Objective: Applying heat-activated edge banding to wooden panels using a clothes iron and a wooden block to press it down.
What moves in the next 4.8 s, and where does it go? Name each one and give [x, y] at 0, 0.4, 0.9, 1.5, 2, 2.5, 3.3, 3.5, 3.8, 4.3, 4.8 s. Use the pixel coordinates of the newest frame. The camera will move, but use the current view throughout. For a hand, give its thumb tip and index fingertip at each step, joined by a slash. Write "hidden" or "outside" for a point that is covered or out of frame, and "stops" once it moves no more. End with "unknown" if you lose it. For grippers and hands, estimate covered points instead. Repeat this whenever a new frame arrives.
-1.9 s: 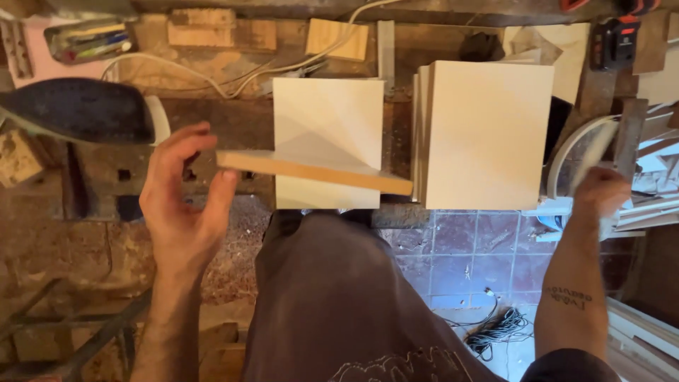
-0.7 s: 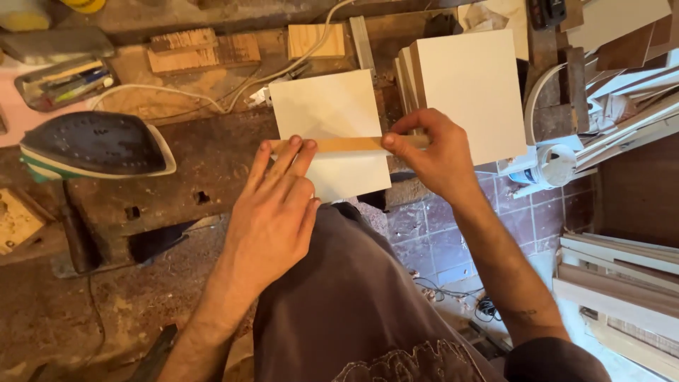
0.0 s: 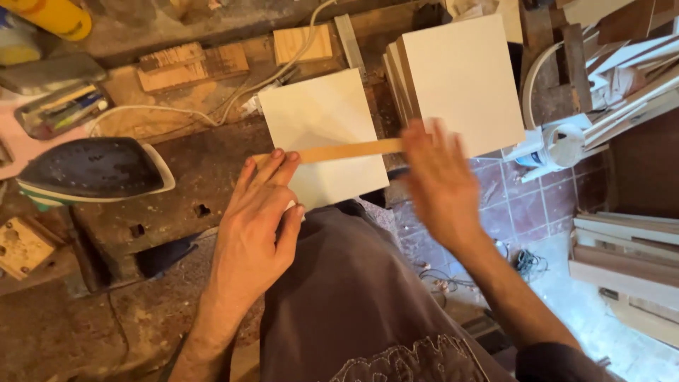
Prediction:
white laminated panel: [337, 155] [339, 154] [328, 158] [334, 149] [328, 153] [337, 154] [309, 163] stops
white edge banding strip: [294, 208] [315, 200] [215, 224] [319, 160] [331, 151] [339, 150] [317, 155] stops
left hand: [298, 204]/[292, 216] [331, 202]/[327, 206] [196, 215]/[204, 224] [249, 142]/[248, 155] [251, 153]/[236, 169] [252, 151]/[249, 156] [246, 149]/[249, 156] [244, 148]/[245, 157] stops
right hand: [410, 168]/[408, 134] [401, 167]/[409, 126] [393, 166]/[388, 130] [386, 157]/[387, 155] [407, 127]/[421, 125] [411, 130]/[425, 116] [331, 160]/[325, 152] stops

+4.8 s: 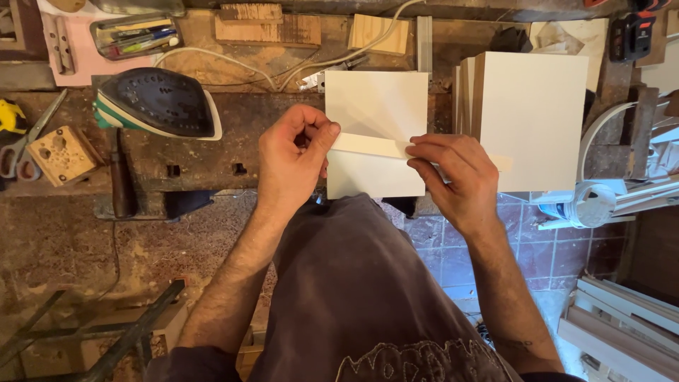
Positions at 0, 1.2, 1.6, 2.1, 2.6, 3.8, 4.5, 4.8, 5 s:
white laminated panel: [388, 154] [382, 155] [401, 162] [419, 173] [451, 175] [469, 178] [497, 179] [496, 181] hidden
white edge banding strip: [399, 150] [401, 150] [409, 155] [423, 165] [455, 168] [473, 170] [509, 175] [505, 176] hidden
teal and white clothes iron: [156, 104] [167, 105] [231, 119] [307, 144] [353, 145] [369, 145] [430, 152] [457, 158] [469, 160]
left hand: [333, 125]/[329, 132] [151, 133]/[123, 86] [236, 140]/[210, 89] [358, 169]/[347, 123] [384, 185]/[388, 132] [395, 185]/[400, 139] [456, 190]/[467, 152] [493, 196]/[511, 161] [502, 194]/[534, 163]
right hand: [410, 155]/[408, 151] [407, 156]/[411, 154] [413, 163]/[416, 156] [429, 173]/[431, 166] [468, 179]/[479, 175] [492, 180]/[497, 182] [497, 185]/[523, 150] [485, 176]/[486, 155] [488, 174]/[483, 163]

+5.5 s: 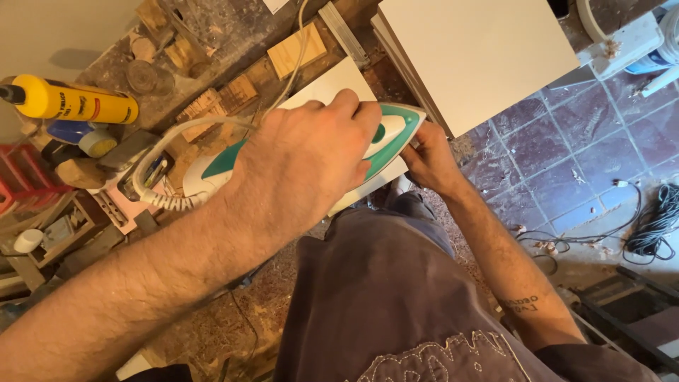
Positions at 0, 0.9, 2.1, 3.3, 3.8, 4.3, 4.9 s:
teal and white clothes iron: [321, 153] [314, 150] [303, 158] [312, 158] [312, 162] [316, 163] [262, 181]
left hand: [366, 164]/[355, 133] [363, 160]/[358, 119] [357, 156]/[358, 121] [357, 159]/[355, 124] [362, 163]/[354, 124] [359, 157]/[361, 126] [310, 175]/[308, 141]

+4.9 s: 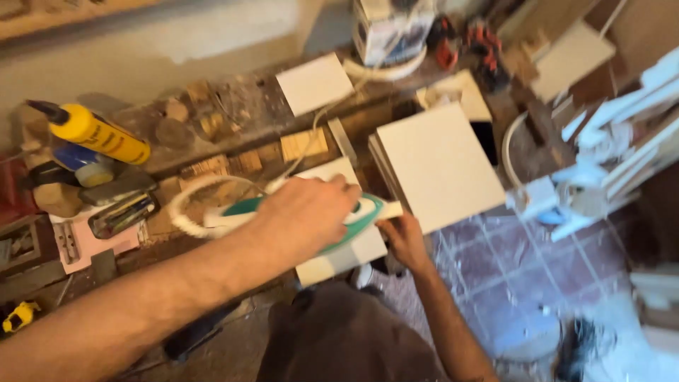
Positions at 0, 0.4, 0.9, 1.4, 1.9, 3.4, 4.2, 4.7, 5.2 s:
white laminated panel: [380, 215] [343, 226] [345, 224] [347, 223] hidden [328, 225] [307, 229] [325, 222] [338, 223]
white edge banding strip: [388, 210] [351, 218] [350, 217] [352, 217] [403, 207] [340, 213] [320, 215] [337, 210] [346, 218]
teal and white clothes iron: [302, 223] [251, 233] [252, 233] [255, 232] [322, 212] [184, 244] [144, 276] [153, 266] [153, 266]
wooden block with holes: hidden hidden [70, 326] [70, 326] [70, 326] [70, 326] [70, 326] [70, 325] [57, 283]
left hand: [340, 225]/[344, 200] [284, 241]/[283, 208] [292, 241]/[279, 215] [294, 238]/[282, 212] [341, 211]/[363, 199] [152, 257]/[139, 233] [96, 304]/[88, 284] [72, 333]/[30, 314] [68, 326]/outside
right hand: [378, 223]/[380, 211] [376, 219]/[377, 203] [379, 215]/[374, 206] [381, 216]/[376, 205] [380, 218]/[378, 209] [365, 218]/[373, 198] [330, 218]/[337, 200] [348, 206]/[354, 191] [373, 217]/[379, 205]

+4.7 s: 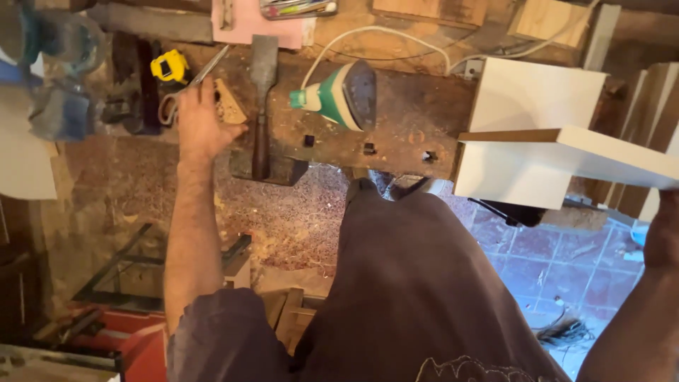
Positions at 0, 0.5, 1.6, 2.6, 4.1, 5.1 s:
white laminated panel: [589, 157] [616, 170] outside [634, 172] [647, 189] [608, 168]
white edge banding strip: [626, 154] [634, 170] outside [628, 166] [646, 186] [612, 165]
wooden block with holes: [223, 104] [368, 80] [670, 185] outside [553, 160] [423, 189]
left hand: [244, 119]/[211, 76] [440, 169]/outside outside outside [625, 227]/outside [468, 230]/[481, 161]
right hand: [676, 164]/[676, 144] outside outside outside outside [676, 192]/outside

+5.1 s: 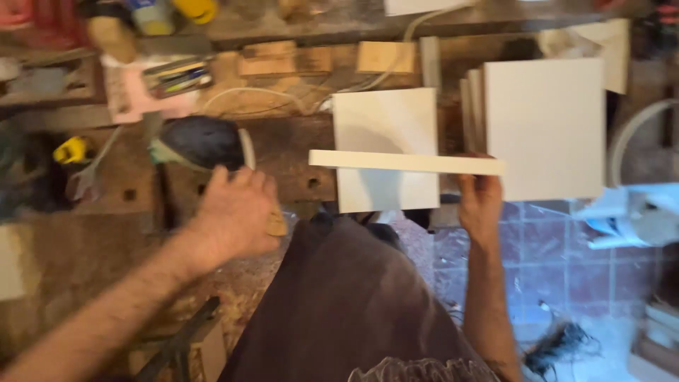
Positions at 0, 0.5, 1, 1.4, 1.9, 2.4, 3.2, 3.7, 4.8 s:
white laminated panel: [403, 166] [299, 193] [288, 192] [305, 186] [401, 223] [408, 193] [404, 172] [447, 176] [447, 176]
white edge banding strip: [406, 162] [410, 192] [411, 213] [409, 223] [412, 271] [397, 249] [401, 232] [410, 235] hidden
wooden block with holes: [265, 215] [169, 238] [126, 186] stops
white laminated panel: [545, 128] [545, 128] [545, 128] [545, 128] [545, 128] [545, 128] [545, 128] [551, 143] [449, 206]
left hand: [276, 241]/[273, 181] [177, 252]/[141, 218] [143, 211]/[110, 165] [252, 223]/[270, 219] [342, 218]/[328, 198] [351, 201]/[338, 185] [355, 191]/[345, 174] [467, 195]/[463, 171] [398, 224]/[394, 237]
right hand: [466, 174]/[472, 155] [433, 194]/[442, 179] [422, 206]/[439, 188] [437, 209]/[447, 198] [463, 236]/[472, 205] [448, 206]/[450, 190] [450, 199]/[457, 177] [600, 166]/[621, 160] [529, 204]/[508, 208]

